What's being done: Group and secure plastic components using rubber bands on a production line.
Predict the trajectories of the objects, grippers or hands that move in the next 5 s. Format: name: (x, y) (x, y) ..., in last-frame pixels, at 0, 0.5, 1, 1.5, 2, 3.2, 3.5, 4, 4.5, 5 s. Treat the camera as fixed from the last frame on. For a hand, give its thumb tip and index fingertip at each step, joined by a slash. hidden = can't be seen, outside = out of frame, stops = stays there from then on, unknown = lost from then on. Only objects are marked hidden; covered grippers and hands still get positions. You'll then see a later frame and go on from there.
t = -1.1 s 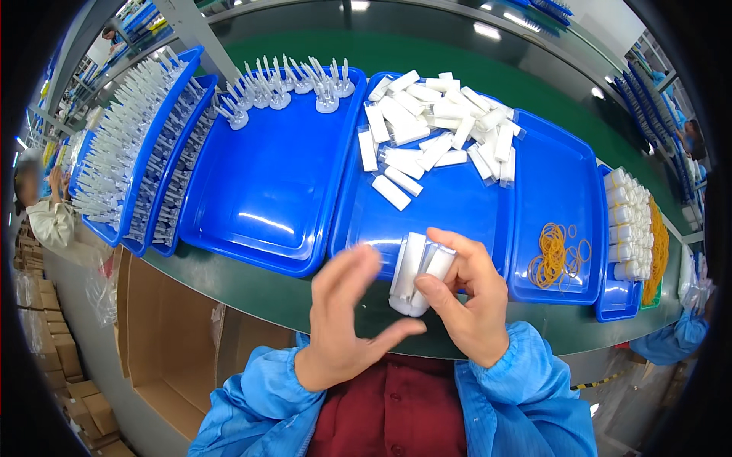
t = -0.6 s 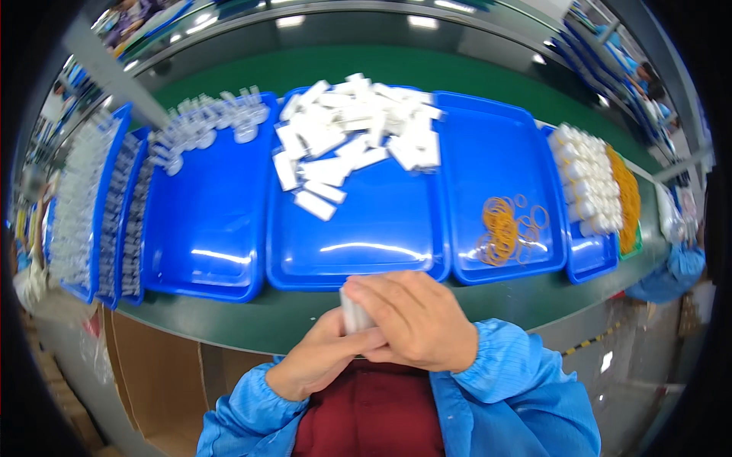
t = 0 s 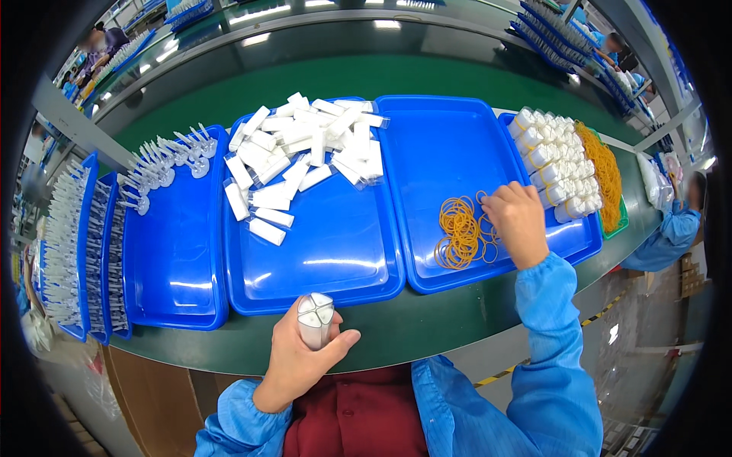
bundle of white plastic pieces on a clear base: (315, 320) (297, 319) (315, 335) (303, 337) (301, 324) (506, 255) (581, 229) (568, 213) stops
orange rubber band: (483, 199) (348, 308) (300, 298) (317, 301) (337, 305) hidden hidden hidden hidden hidden
left hand: (352, 332)/(335, 320) (353, 313)/(330, 310) (359, 333)/(344, 323) (331, 327)/(350, 321) (357, 332)/(281, 242) (366, 333)/(348, 272) (331, 308)/(320, 273) (300, 303)/(292, 276) (310, 307)/(302, 277) (296, 314)/(288, 283)
right hand: (490, 205)/(489, 199) (368, 304)/(368, 300) (324, 369)/(282, 312) (334, 387)/(288, 361) (326, 376)/(304, 255) (489, 266)/(521, 230) (574, 228)/(592, 217) (582, 219)/(588, 201) (587, 220)/(586, 204) (360, 145)/(369, 102)

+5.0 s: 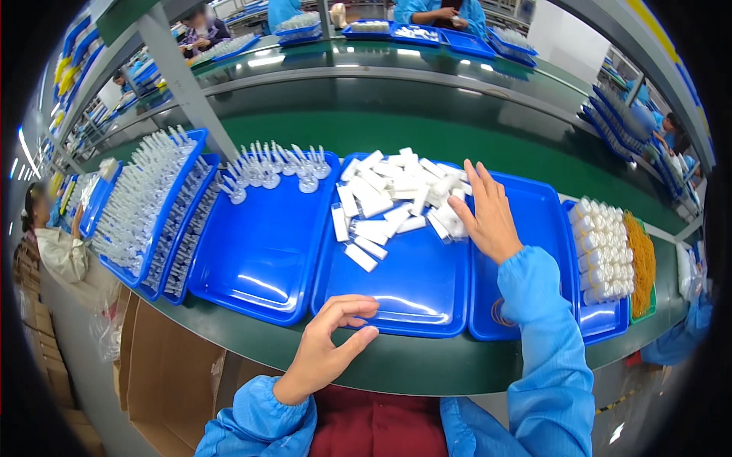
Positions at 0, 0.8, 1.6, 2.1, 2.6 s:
clear pronged plastic base: hidden (308, 171) (286, 231) (319, 314) (345, 363)
white plastic piece: hidden (425, 288) hidden hidden (403, 299)
left hand: (370, 331)/(372, 304) (311, 195)/(314, 186) (300, 256)/(299, 249) (324, 319)/(311, 309) (348, 382)/(339, 366)
right hand: (452, 207)/(465, 172) (426, 302)/(424, 278) (453, 292)/(457, 273) (422, 276)/(425, 245) (404, 281)/(397, 262)

